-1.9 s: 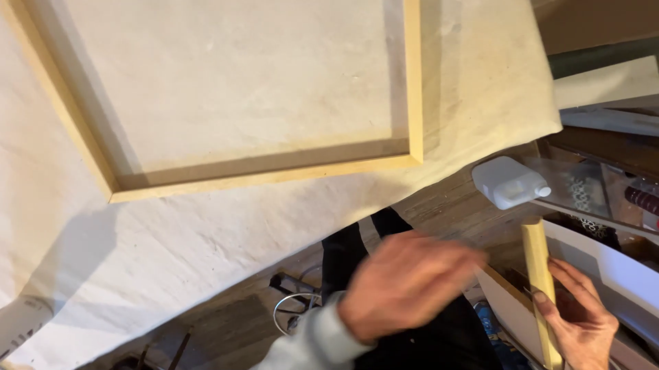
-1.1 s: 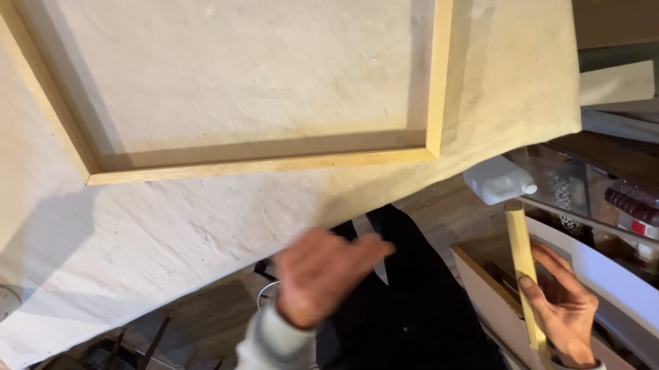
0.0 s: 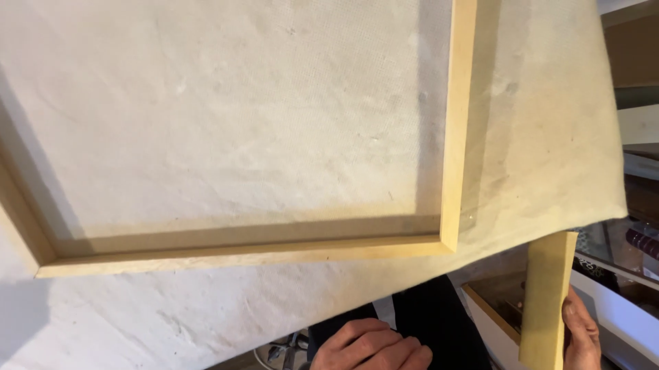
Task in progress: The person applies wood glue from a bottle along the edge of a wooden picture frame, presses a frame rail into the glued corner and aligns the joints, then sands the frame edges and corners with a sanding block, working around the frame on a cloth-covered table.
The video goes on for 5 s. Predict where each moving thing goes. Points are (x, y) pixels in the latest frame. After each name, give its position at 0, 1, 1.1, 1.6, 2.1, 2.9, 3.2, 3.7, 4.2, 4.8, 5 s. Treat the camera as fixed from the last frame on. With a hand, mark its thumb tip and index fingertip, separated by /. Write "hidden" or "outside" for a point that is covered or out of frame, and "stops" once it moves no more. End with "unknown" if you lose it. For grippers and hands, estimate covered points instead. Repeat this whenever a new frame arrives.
wooden sanding block: (547, 304) (492, 206) (466, 211) (516, 192) (502, 196) (498, 192) (509, 181) (487, 212) (452, 206) (477, 215) (433, 196)
left hand: (417, 352)/(429, 349) (371, 266)/(368, 230) (360, 253)/(364, 224) (358, 252)/(366, 232) (356, 252)/(367, 224) (359, 257)/(369, 227) (356, 257)/(368, 226) (356, 253)/(366, 226) (358, 249)/(370, 220) (354, 248)/(367, 221) (352, 249)/(368, 220)
right hand: (568, 302)/(557, 277) (496, 282)/(503, 257) (476, 274)/(469, 250) (487, 256)/(490, 227) (485, 256)/(495, 229) (486, 249)/(498, 225) (485, 246)/(492, 216) (485, 265)/(491, 241) (463, 268)/(467, 250) (488, 265)/(481, 253) (459, 267)/(454, 241)

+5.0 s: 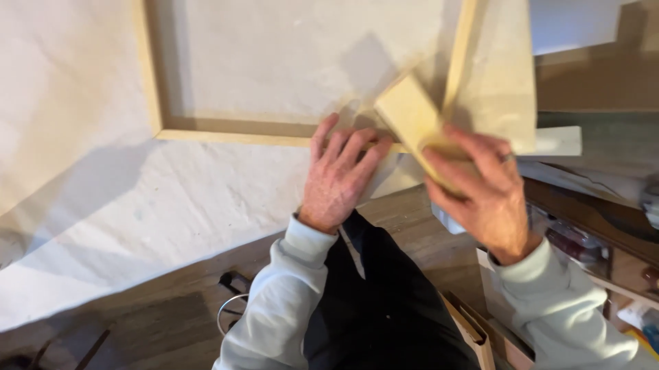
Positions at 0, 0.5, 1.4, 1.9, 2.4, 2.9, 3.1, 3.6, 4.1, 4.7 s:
wooden sanding block: (425, 134) (461, 114) (434, 123) (472, 115) (465, 119) (451, 118) (451, 115) (452, 124) (458, 124) (450, 131)
right hand: (437, 183)/(436, 156) (447, 170)/(453, 142) (439, 176)/(441, 147) (456, 173)/(460, 144) (451, 166)/(455, 137) (450, 170)/(450, 140) (447, 169)/(451, 139) (452, 167)/(454, 137) (455, 164)/(455, 136) (448, 172)/(455, 144)

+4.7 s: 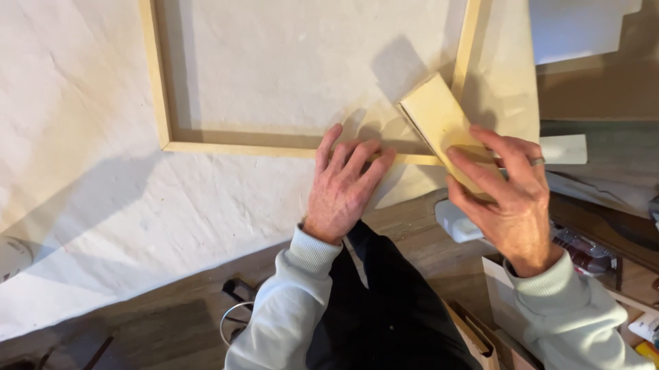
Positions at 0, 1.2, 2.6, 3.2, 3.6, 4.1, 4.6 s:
wooden sanding block: (451, 138) (458, 143) (438, 132) (424, 140) (467, 136) (608, 246) (507, 281)
left hand: (377, 168)/(391, 146) (376, 171)/(390, 149) (380, 168)/(395, 145) (373, 168)/(388, 145) (373, 167)/(389, 145) (381, 172)/(392, 151) (371, 220)/(380, 202)
right hand: (450, 178)/(456, 151) (456, 180)/(461, 155) (446, 181)/(446, 153) (439, 186)/(438, 159) (455, 180)/(458, 152) (579, 261)/(603, 249) (502, 281)/(517, 260)

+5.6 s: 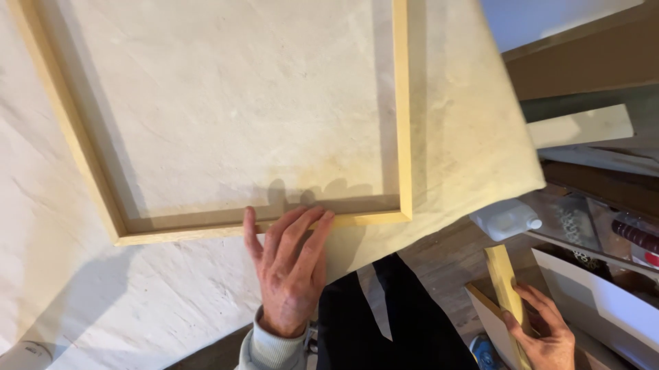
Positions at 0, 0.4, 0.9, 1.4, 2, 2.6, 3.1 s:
wooden sanding block: (510, 303) (519, 307) (529, 305) (453, 202) (432, 174) (407, 175) (405, 177)
left hand: (319, 236)/(327, 213) (374, 220)/(393, 197) (425, 240)/(413, 205) (337, 227)/(331, 202) (334, 215)/(335, 200) stops
right hand: (507, 316)/(517, 289) (514, 316)/(525, 287) (526, 313)/(538, 286) (458, 249)/(466, 223) (419, 218)/(420, 195) (417, 222)/(413, 199) (419, 224)/(415, 202)

